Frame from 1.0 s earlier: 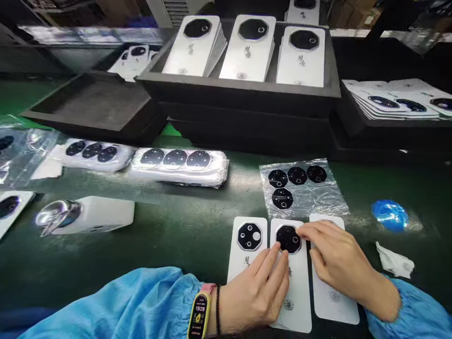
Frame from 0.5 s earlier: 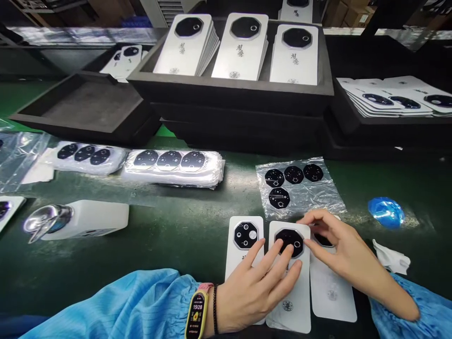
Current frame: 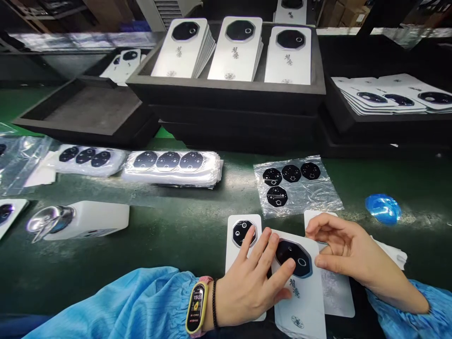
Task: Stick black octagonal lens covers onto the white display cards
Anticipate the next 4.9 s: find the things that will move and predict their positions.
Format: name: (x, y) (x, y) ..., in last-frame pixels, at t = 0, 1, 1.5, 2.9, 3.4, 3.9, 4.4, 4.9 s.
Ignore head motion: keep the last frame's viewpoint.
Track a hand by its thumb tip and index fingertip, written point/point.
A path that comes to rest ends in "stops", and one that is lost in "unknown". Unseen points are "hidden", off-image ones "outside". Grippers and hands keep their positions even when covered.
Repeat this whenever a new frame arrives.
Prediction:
white display card: (297, 287) (284, 288) (290, 293) (286, 279) stops
white display card: (242, 262) (242, 262) (242, 262) (242, 262) (249, 272) (254, 276) (254, 277) (245, 290)
black octagonal lens cover: (277, 196) (277, 196) (277, 196) (277, 196) (275, 196) (275, 197) (272, 199) (263, 234)
left hand: (289, 283)/(296, 259) (283, 276)/(282, 292) (289, 295)/(286, 307) (256, 304)/(271, 287) (267, 316)/(281, 303) (273, 327)/(287, 307) (271, 316)/(282, 299) (244, 233)/(246, 237)
right hand: (306, 260)/(305, 236) (299, 250)/(300, 252) (303, 262)/(306, 267) (297, 212)/(292, 210) (275, 200)/(272, 190) (272, 202)/(273, 191) (277, 203)/(276, 193) (266, 219)/(267, 209)

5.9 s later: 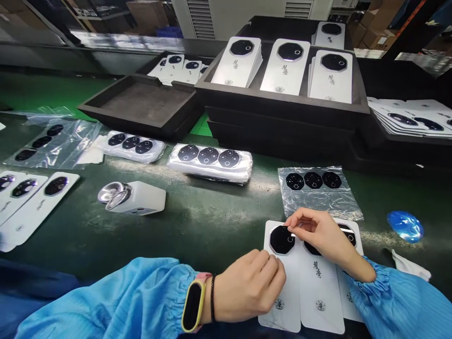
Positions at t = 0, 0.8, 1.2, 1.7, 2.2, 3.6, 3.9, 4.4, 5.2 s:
left hand: (275, 272)/(278, 265) (276, 282)/(283, 264) (277, 284)/(279, 267) (276, 283)/(279, 266) stops
right hand: (288, 227)/(290, 229) (289, 228)/(289, 235) (292, 230)/(287, 237) (295, 229)/(288, 240) (292, 231)/(287, 247) (296, 228)/(290, 232) (286, 226)/(282, 231) stops

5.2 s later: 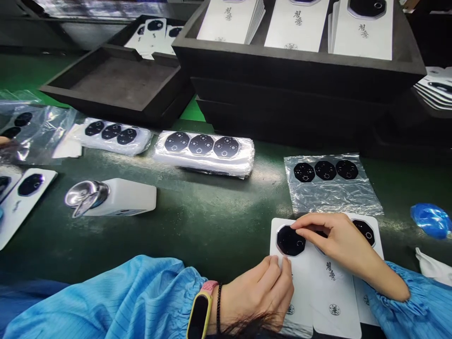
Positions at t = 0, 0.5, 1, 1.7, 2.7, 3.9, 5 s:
white display card: (292, 277) (291, 276) (292, 276) (291, 275) (291, 276) (303, 294) (292, 289)
black octagonal lens cover: (291, 241) (290, 241) (290, 240) (290, 240) (289, 240) (316, 278) (302, 252)
left hand: (286, 288)/(290, 271) (284, 286)/(289, 270) (286, 287)/(288, 271) (285, 286)/(288, 270) (285, 285)/(289, 269) (308, 296)/(312, 254) (305, 272)/(292, 279)
right hand: (298, 226)/(289, 232) (297, 225)/(287, 230) (297, 224)/(287, 232) (296, 224)/(287, 233) (301, 235)/(281, 239) (343, 274)/(326, 262) (315, 245)/(296, 243)

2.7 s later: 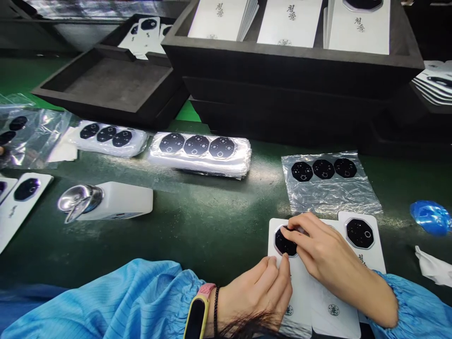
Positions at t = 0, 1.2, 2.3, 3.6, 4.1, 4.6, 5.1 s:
white display card: (290, 277) (300, 297) (288, 292) (289, 286) (287, 293) (295, 295) (356, 302)
black octagonal lens cover: (287, 241) (313, 280) (299, 254) (295, 259) (292, 262) (295, 259) (337, 252)
left hand: (283, 286)/(287, 270) (305, 298)/(310, 255) (301, 275)/(289, 281) (287, 279)/(272, 287) (284, 254)/(282, 272) (298, 245)/(280, 267) (350, 277)/(328, 222)
right hand: (299, 236)/(279, 240) (340, 277)/(323, 265) (312, 248)/(293, 244) (300, 264)/(306, 262) (299, 264)/(289, 257) (319, 236)/(297, 228) outside/(441, 268)

